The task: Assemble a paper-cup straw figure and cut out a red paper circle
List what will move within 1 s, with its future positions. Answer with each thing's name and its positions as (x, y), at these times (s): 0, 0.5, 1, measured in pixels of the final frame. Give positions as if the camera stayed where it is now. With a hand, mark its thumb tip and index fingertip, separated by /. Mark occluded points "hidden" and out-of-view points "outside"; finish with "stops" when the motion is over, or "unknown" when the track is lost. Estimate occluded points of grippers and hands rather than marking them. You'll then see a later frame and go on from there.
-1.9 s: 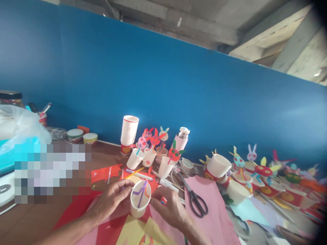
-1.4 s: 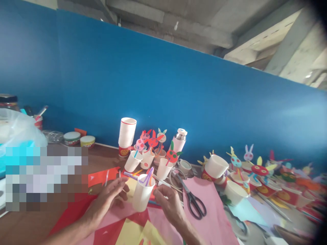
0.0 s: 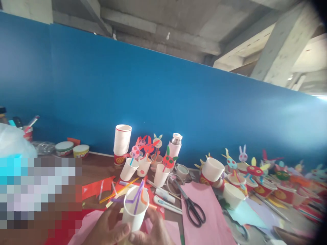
left hand: (130, 222)/(137, 201) (131, 214)/(136, 205) (130, 218)/(137, 198)

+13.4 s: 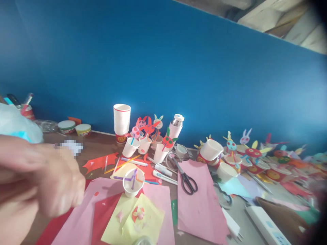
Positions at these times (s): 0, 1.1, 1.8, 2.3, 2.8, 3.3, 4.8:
white paper cup with purple and orange straws: (133, 184) (133, 184) (133, 184) (133, 185) (133, 182) (134, 179) (142, 171)

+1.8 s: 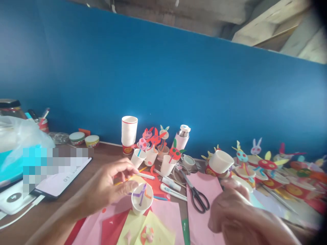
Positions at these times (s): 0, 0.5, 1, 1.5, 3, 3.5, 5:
white paper cup with purple and orange straws: (142, 200) (140, 200) (140, 196) (141, 193) (150, 184) (145, 174) (135, 187)
left hand: (135, 181)/(136, 180) (144, 190)/(148, 190) (146, 174)/(143, 180) (148, 171)/(147, 176) (146, 177)/(151, 164) (145, 167)/(151, 163) (137, 156)/(140, 157)

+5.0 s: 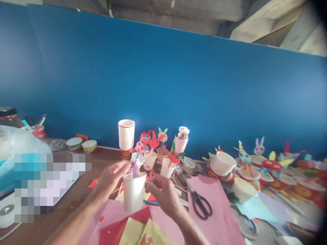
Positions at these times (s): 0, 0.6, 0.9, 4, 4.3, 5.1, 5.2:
white paper cup with purple and orange straws: (134, 193) (125, 203) (125, 205) (123, 202) (122, 200) (115, 194) (116, 190)
left hand: (132, 163)/(137, 163) (138, 174)/(139, 181) (137, 176)/(140, 180) (132, 176)/(133, 181) (132, 176)/(135, 181) (113, 179)/(114, 175) (115, 174)/(117, 171)
right hand: (147, 183)/(147, 188) (142, 198)/(140, 202) (144, 200)/(139, 205) unknown

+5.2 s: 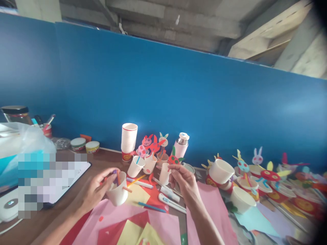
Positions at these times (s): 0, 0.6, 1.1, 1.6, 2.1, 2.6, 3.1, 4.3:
white paper cup with purple and orange straws: (118, 190) (130, 202) (129, 203) (122, 190) (107, 177) (106, 176) (110, 180) (114, 185)
small yellow paper with red and pink scraps: (149, 237) (149, 237) (149, 237) (149, 237) (149, 237) outside outside (178, 219)
left hand: (118, 174)/(119, 172) (140, 184)/(138, 191) (141, 181)/(140, 185) (134, 171)/(135, 168) (114, 154)/(115, 152) (113, 154)/(115, 152) (118, 157)/(120, 157) (124, 162)/(126, 162)
right hand: (173, 168)/(168, 169) (170, 168)/(167, 170) (190, 162)/(186, 161) (177, 177)/(175, 178) (142, 240)/(138, 231) (160, 231)/(156, 233) (160, 225)/(158, 227) outside/(138, 221)

